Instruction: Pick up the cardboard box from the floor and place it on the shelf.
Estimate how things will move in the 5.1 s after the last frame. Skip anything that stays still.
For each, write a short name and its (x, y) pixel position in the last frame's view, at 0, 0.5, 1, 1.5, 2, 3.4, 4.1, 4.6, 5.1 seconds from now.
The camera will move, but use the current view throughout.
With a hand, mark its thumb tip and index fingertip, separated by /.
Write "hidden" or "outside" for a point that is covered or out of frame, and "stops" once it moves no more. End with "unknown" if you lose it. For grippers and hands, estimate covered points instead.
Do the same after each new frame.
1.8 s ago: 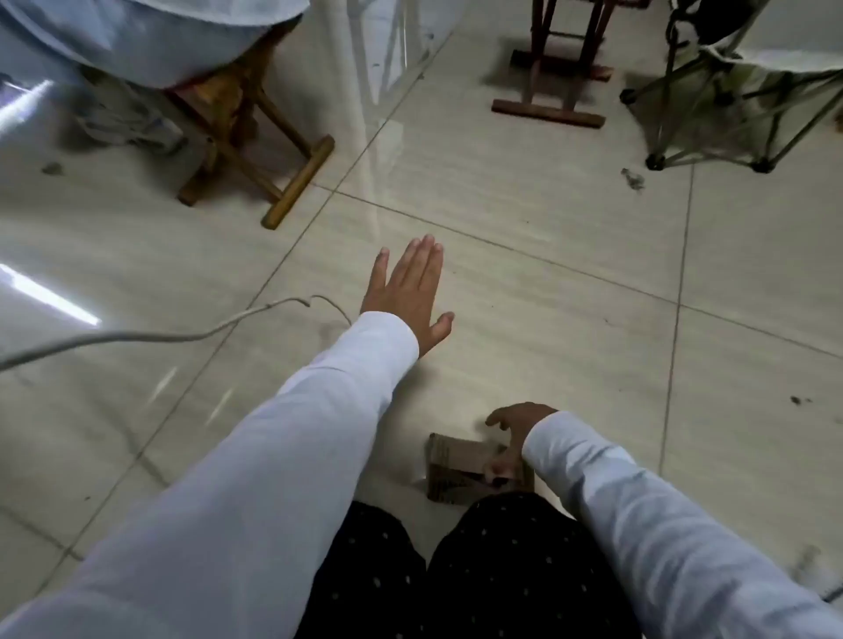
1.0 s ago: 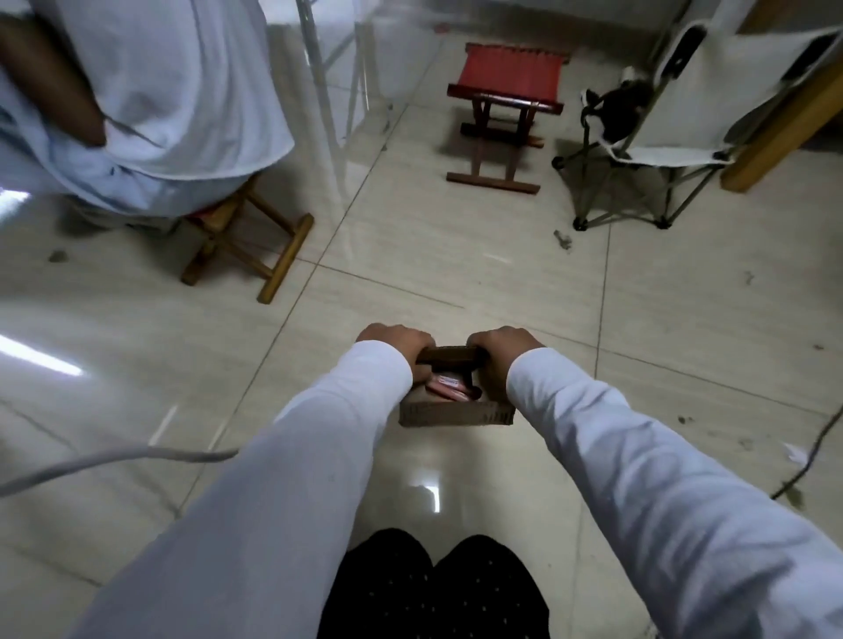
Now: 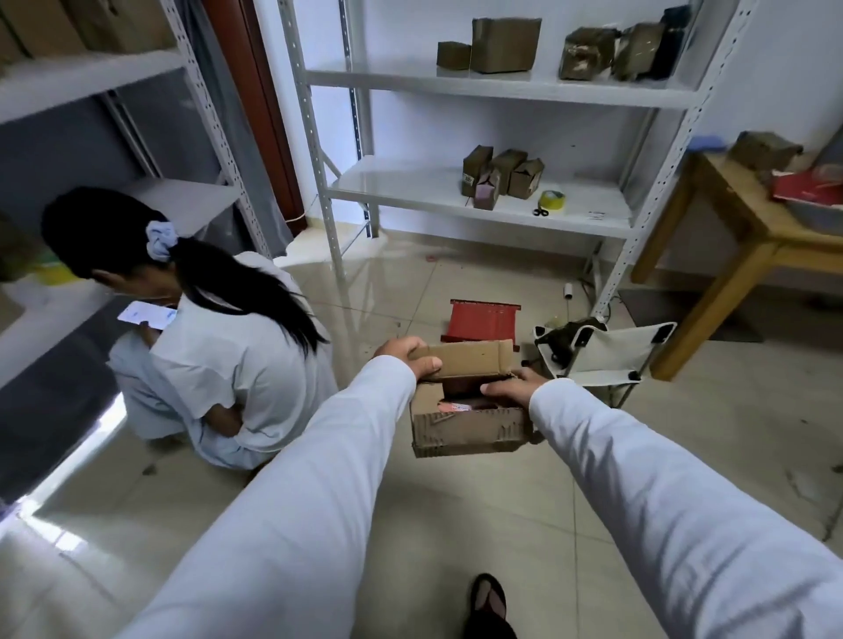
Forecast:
small brown cardboard box with red-and-white label: (468, 401) (487, 292) (453, 242) (430, 214) (424, 184) (398, 134) (424, 133) (434, 147) (442, 159)
left hand: (437, 362)/(428, 358) (472, 257)/(449, 257) (439, 214)/(421, 216) (415, 190)/(404, 195) (410, 159)/(399, 164) (388, 116)/(380, 120) (415, 116)/(406, 119) unknown
right hand: (479, 388)/(502, 369) (491, 285)/(501, 284) (459, 233)/(468, 242) (437, 205)/(446, 213) (426, 175)/(438, 182) (402, 126)/(410, 133) (426, 125)/(439, 134) unknown

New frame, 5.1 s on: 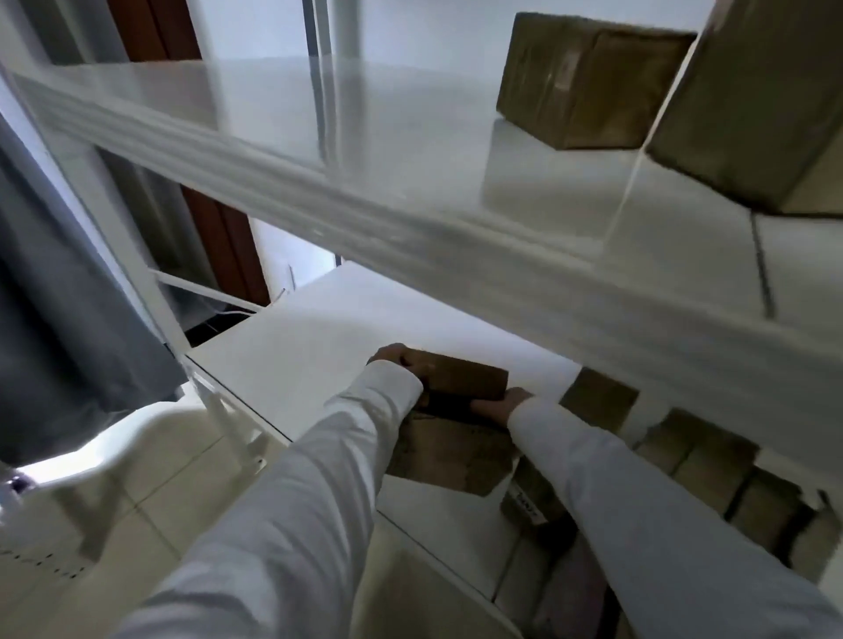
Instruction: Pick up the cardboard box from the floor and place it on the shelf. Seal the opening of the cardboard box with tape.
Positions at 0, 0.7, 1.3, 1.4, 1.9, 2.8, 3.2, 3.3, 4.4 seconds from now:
small brown cardboard box with red-and-white label: (450, 424) (444, 611) outside outside outside outside outside stops
left hand: (429, 367)/(411, 370) (457, 331)/(452, 325) (755, 594)/(772, 625) (719, 589)/(736, 622) outside outside/(741, 554) (811, 605)/(791, 567) (830, 607)/(805, 601) outside
right hand: (464, 404)/(489, 396) (512, 395)/(521, 425) outside outside outside outside outside outside outside

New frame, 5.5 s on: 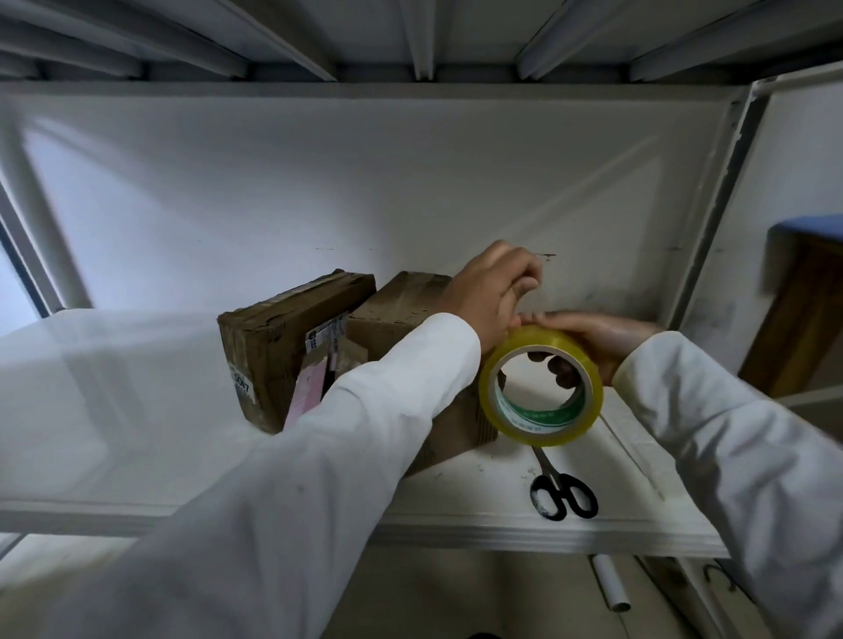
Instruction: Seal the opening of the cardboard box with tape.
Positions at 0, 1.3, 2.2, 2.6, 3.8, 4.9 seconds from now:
small brown cardboard box with red-and-white label: (456, 428) (456, 428) (426, 420) (432, 418) (441, 434) (443, 423)
yellow tape roll: (540, 387) (530, 420) (516, 432) (529, 443) (532, 413) (523, 461)
left hand: (527, 273)/(529, 280) (489, 328)/(503, 335) (455, 382)/(416, 361) (417, 375)/(391, 383) (461, 350)/(453, 377) (412, 407)/(413, 339)
right hand: (528, 315)/(509, 329) (496, 357)/(510, 387) (474, 376)/(475, 384) (469, 392)/(478, 407) (504, 354)/(522, 392) (484, 410)/(486, 407)

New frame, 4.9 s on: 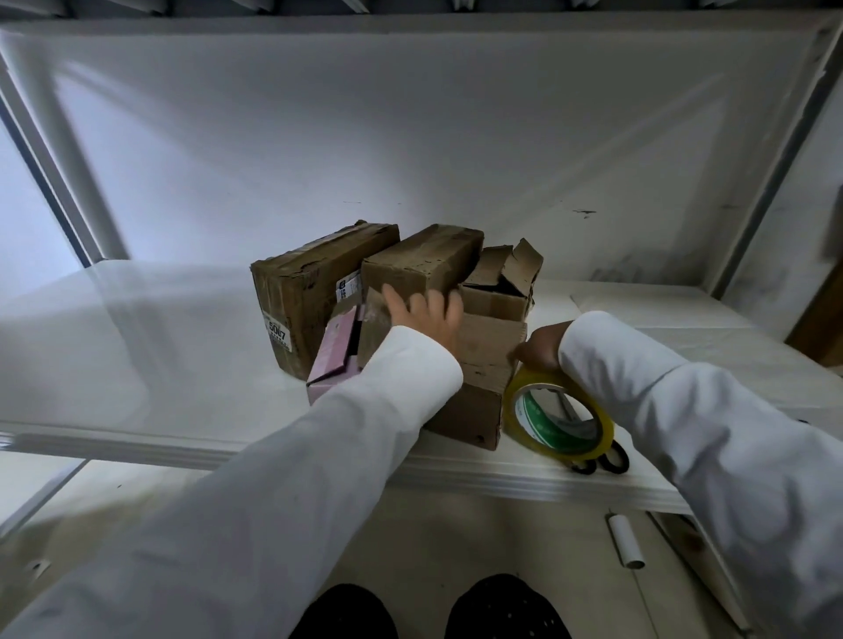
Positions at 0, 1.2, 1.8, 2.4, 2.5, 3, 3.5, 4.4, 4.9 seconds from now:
small brown cardboard box with red-and-white label: (474, 375) (472, 373) (492, 377) (477, 367) (477, 354) (467, 370) (495, 344) (486, 377) (477, 368)
yellow tape roll: (557, 414) (562, 378) (479, 306) (530, 329) (535, 358) (534, 367) (527, 416) (481, 332) (468, 320)
left hand: (443, 359)/(445, 291) (453, 331)/(401, 345) (474, 335)/(439, 309) (497, 366)/(421, 303) (501, 368)/(427, 303) (475, 328)/(466, 316) (504, 348)/(458, 289) (485, 414)/(418, 322) (471, 394)/(410, 318)
right hand: (517, 362)/(518, 361) (544, 362)/(543, 362) (473, 233)/(477, 266) (481, 270)/(498, 291) (494, 300)/(512, 323) (497, 306)/(509, 338) (501, 359)/(508, 395) (453, 271)/(446, 318) (456, 273)/(440, 306)

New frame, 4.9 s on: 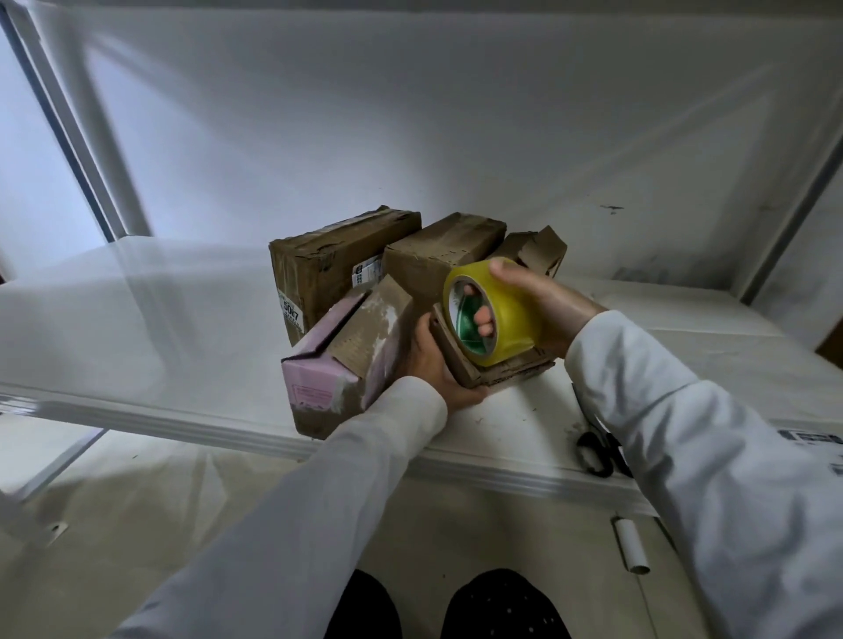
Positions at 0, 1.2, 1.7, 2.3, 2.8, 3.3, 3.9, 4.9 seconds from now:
small brown cardboard box with red-and-white label: (494, 362) (483, 337) (527, 357) (516, 356) (509, 364) (483, 357) (511, 335) (512, 363)
yellow tape roll: (490, 312) (529, 394) (514, 290) (499, 290) (518, 319) (531, 338) (521, 390) (514, 308)
left hand: (486, 388)/(427, 308) (493, 392)/(430, 325) (492, 349)/(468, 357) (514, 366)/(456, 286) (494, 350)/(450, 302) (495, 356)/(442, 289) (488, 300)/(464, 307) (494, 330)/(463, 300)
right hand: (480, 263)/(461, 297) (478, 352)/(501, 376) (482, 247)/(493, 277) (478, 228)/(479, 266) (478, 255)/(502, 294) (500, 273)/(511, 320) (490, 351)/(504, 364) (497, 251)/(484, 287)

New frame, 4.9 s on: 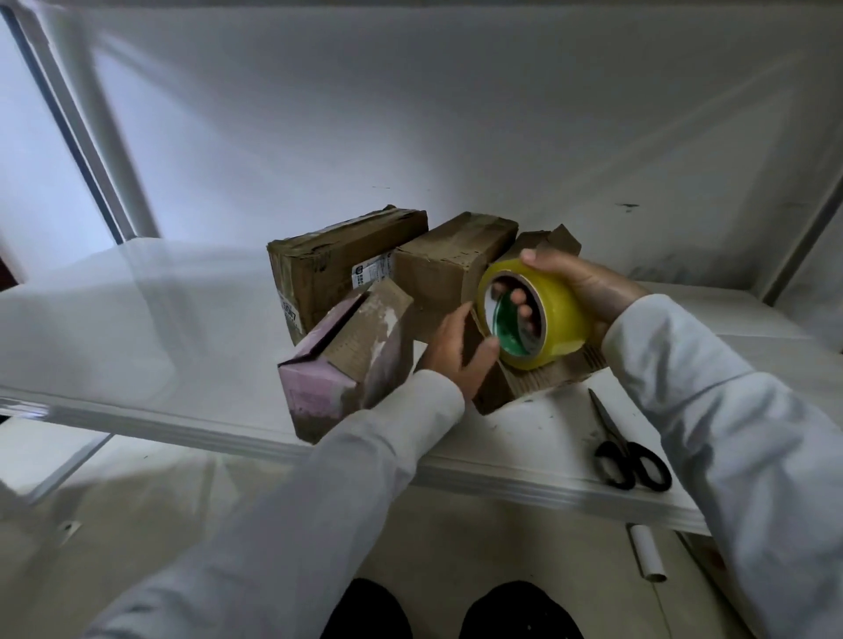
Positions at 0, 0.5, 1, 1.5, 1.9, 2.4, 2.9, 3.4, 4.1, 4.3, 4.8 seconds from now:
small brown cardboard box with red-and-white label: (527, 369) (490, 351) (516, 340) (507, 342) (511, 339) (516, 340) (511, 343) (512, 353) (492, 331) stops
yellow tape roll: (531, 314) (543, 345) (553, 418) (553, 416) (549, 415) (550, 418) (556, 417) (505, 293) (550, 365) (548, 364) (557, 373)
left hand: (508, 336)/(475, 303) (508, 377)/(452, 303) (515, 370)/(445, 307) (478, 360)/(459, 300) (498, 344)/(501, 326) (512, 338)/(494, 316) (486, 337)/(480, 313) (504, 383)/(443, 293) (502, 374)/(450, 307) stops
right hand: (513, 253)/(499, 292) (504, 278)/(510, 315) (510, 358)/(521, 375) (509, 360)/(524, 389) (505, 359)/(521, 389) (504, 358)/(512, 377) (524, 361)/(524, 390) (484, 234)/(481, 278) (506, 305)/(515, 344) (502, 302)/(516, 347) (510, 313)/(518, 345)

